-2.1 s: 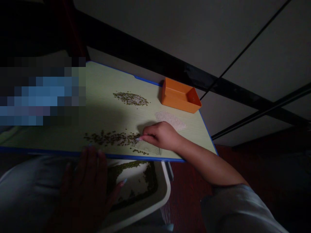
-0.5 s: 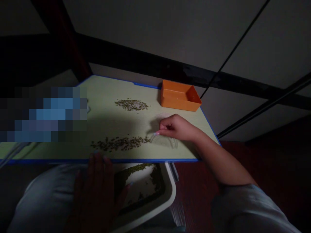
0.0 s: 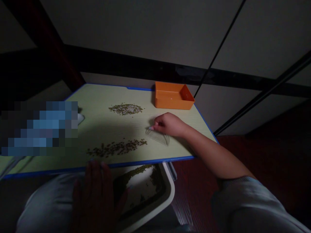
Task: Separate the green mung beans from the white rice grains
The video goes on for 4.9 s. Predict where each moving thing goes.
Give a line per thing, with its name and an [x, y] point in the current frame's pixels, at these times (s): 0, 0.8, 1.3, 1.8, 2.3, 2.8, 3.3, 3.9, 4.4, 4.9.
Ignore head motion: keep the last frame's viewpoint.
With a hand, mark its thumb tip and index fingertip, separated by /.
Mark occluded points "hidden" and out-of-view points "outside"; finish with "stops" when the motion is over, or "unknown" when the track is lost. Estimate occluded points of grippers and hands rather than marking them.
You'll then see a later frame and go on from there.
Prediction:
clear plastic protractor: [158, 135] [161, 141] [162, 140] [163, 140] [166, 136] [164, 135] [162, 141] [162, 133] [162, 149] [164, 139]
right hand: [150, 129]/[158, 131] [151, 139]/[159, 138] [154, 138]/[162, 135] [156, 137]/[165, 135] [160, 130]/[167, 131] [159, 127]/[167, 130] [156, 136]/[165, 135] [157, 126]/[165, 127] [152, 147]/[162, 144] [157, 136]/[164, 135]

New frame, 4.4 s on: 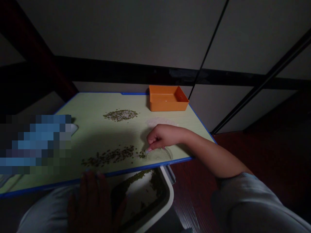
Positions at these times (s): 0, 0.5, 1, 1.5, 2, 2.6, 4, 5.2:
clear plastic protractor: [158, 153] [160, 143] [159, 140] [160, 146] [161, 145] [161, 144] [161, 148] [160, 151]
right hand: [148, 152]/[158, 148] [153, 140]/[160, 138] [151, 137]/[159, 136] [150, 145]/[159, 142] [153, 141]/[161, 139] [151, 141]/[160, 141] [148, 143]/[156, 141] [149, 148]/[154, 145]

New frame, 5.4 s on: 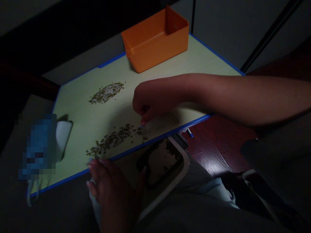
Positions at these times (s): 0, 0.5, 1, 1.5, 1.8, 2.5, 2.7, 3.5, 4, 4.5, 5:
clear plastic protractor: [160, 124] [158, 126] [152, 129] [144, 134] [144, 130] [144, 128] [141, 131] [139, 129] [138, 127] [135, 131] [134, 131]
left hand: [142, 168]/[103, 159] [141, 170]/[103, 161] [142, 170]/[103, 160] [139, 171]/[103, 164] [136, 171]/[103, 163] unknown

